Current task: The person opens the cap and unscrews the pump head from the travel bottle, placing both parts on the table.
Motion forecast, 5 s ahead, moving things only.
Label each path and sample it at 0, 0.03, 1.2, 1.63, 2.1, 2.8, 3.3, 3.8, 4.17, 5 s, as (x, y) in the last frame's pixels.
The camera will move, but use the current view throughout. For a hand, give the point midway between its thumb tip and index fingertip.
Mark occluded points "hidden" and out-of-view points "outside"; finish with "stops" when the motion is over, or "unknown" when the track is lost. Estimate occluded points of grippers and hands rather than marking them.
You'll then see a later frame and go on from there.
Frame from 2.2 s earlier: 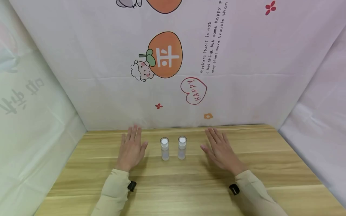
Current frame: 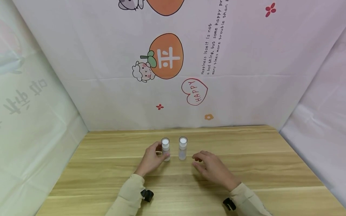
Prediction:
clear travel bottle: (166, 154) (166, 154) (167, 156) (170, 158) (174, 160) (178, 160) stops
clear plastic cap: (165, 142) (165, 142) (177, 151) (185, 155) (188, 159) (192, 159) stops
white pump head: (165, 146) (165, 146) (175, 152) (181, 156) (184, 159) (187, 159) stops
left hand: (171, 149) (171, 149) (177, 155) (180, 159) (182, 161) stops

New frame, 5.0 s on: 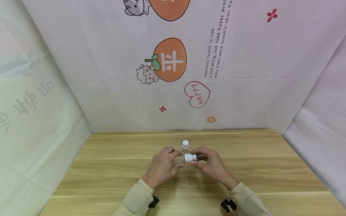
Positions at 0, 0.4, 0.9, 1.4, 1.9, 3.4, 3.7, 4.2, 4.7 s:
clear plastic cap: (194, 158) (194, 157) (194, 158) (194, 158) (194, 158) (200, 158) (204, 157) (211, 155) (216, 154)
right hand: (193, 159) (193, 159) (194, 158) (194, 159) (193, 160) (201, 159) (205, 157) (213, 155) (218, 154)

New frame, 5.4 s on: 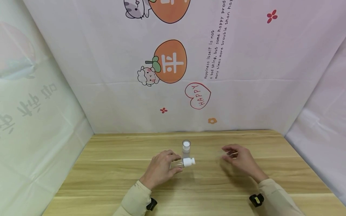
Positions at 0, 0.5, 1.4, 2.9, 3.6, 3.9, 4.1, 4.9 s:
clear plastic cap: (225, 153) (229, 152) (234, 154) (242, 157) stops
right hand: (226, 153) (230, 152) (236, 152) (245, 155) (244, 155) stops

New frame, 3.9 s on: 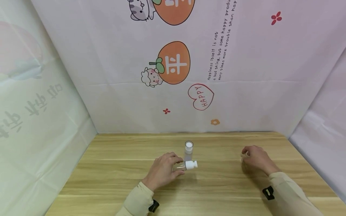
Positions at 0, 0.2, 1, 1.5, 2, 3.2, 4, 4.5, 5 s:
right hand: (247, 156) (248, 156) (247, 154) (241, 155) (231, 157) (213, 163) (205, 164) (200, 167) (197, 167)

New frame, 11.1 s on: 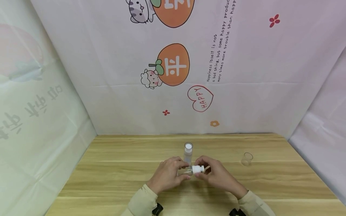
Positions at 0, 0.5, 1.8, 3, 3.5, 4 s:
white pump head: (198, 169) (199, 169) (202, 163) (199, 165) stops
right hand: (198, 171) (200, 170) (203, 165) stops

